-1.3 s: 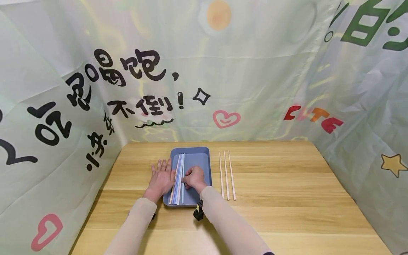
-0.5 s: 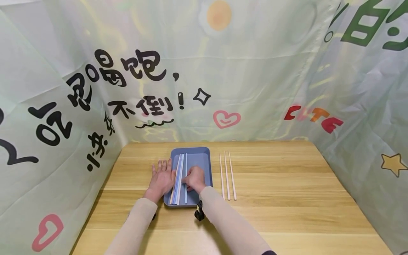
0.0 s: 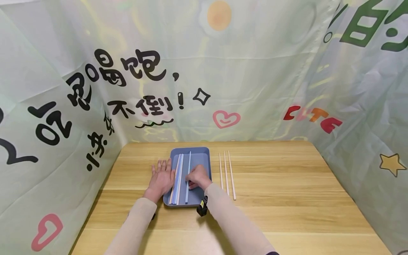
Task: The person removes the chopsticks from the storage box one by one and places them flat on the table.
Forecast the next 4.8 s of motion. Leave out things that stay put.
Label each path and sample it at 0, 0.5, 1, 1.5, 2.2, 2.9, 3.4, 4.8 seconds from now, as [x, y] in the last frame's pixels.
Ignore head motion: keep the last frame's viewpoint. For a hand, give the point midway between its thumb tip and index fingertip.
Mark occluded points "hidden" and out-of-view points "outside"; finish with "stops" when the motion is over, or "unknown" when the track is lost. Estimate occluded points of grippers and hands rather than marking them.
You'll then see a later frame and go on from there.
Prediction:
light blue chopstick: [188, 178] [193, 175] [200, 170] [210, 167] [225, 168] [237, 171] [238, 174] [237, 175]
right hand: [190, 180] [194, 176] [202, 171] [212, 168] [227, 169] [239, 172] [241, 175] [240, 178]

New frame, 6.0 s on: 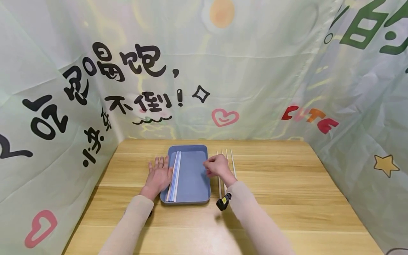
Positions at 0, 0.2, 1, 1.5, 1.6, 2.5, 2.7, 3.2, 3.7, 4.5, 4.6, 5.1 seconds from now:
pale pink chopstick: hidden hidden [177, 176] [177, 177] [176, 176] [179, 176] [179, 176] [181, 177] [184, 175] [190, 169] [192, 168] [204, 165]
right hand: [207, 164] [200, 166] [183, 177] [180, 180] [180, 180] [182, 180] [182, 181] [184, 181] [184, 180] [192, 171] [194, 170] [205, 166]

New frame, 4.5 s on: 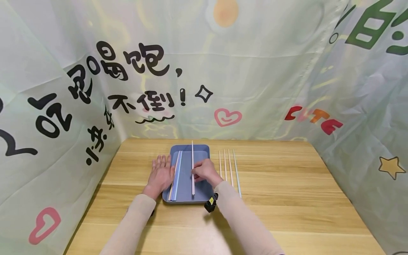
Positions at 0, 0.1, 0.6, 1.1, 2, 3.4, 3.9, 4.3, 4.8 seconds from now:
pale pink chopstick: [193, 169] [194, 168] [206, 164] [218, 163] [235, 168] [243, 173] stops
right hand: [194, 171] [196, 170] [208, 166] [220, 165] [238, 170] [246, 176] [238, 167] [217, 163] [196, 167]

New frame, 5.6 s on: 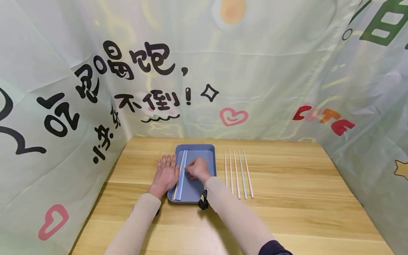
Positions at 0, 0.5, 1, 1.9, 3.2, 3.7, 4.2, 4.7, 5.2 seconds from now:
light blue chopstick: [183, 175] [183, 175] [184, 175] [189, 175] [197, 171] [205, 167] [220, 164] [234, 166] [247, 169]
right hand: [189, 170] [188, 171] [187, 173] [191, 174] [200, 166] [207, 162] [223, 161] [237, 164] [250, 166]

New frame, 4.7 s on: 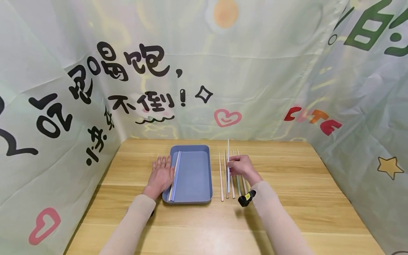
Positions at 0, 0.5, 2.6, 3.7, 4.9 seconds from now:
light blue chopstick: [228, 166] [241, 168] [247, 173] stops
right hand: [231, 163] [244, 166] [250, 172] [194, 163] [180, 172]

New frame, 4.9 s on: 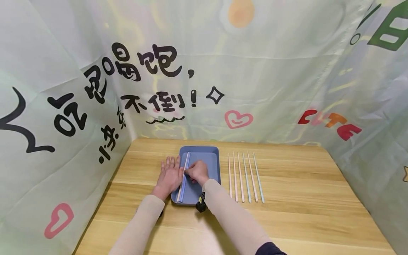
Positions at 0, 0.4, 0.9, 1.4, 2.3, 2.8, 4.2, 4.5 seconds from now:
lavender chopstick: [186, 177] [186, 177] [188, 177] [190, 177] [194, 174] [196, 172] [236, 168] [247, 172]
right hand: [189, 173] [190, 174] [192, 174] [193, 174] [197, 168] [200, 165] [240, 160] [250, 162]

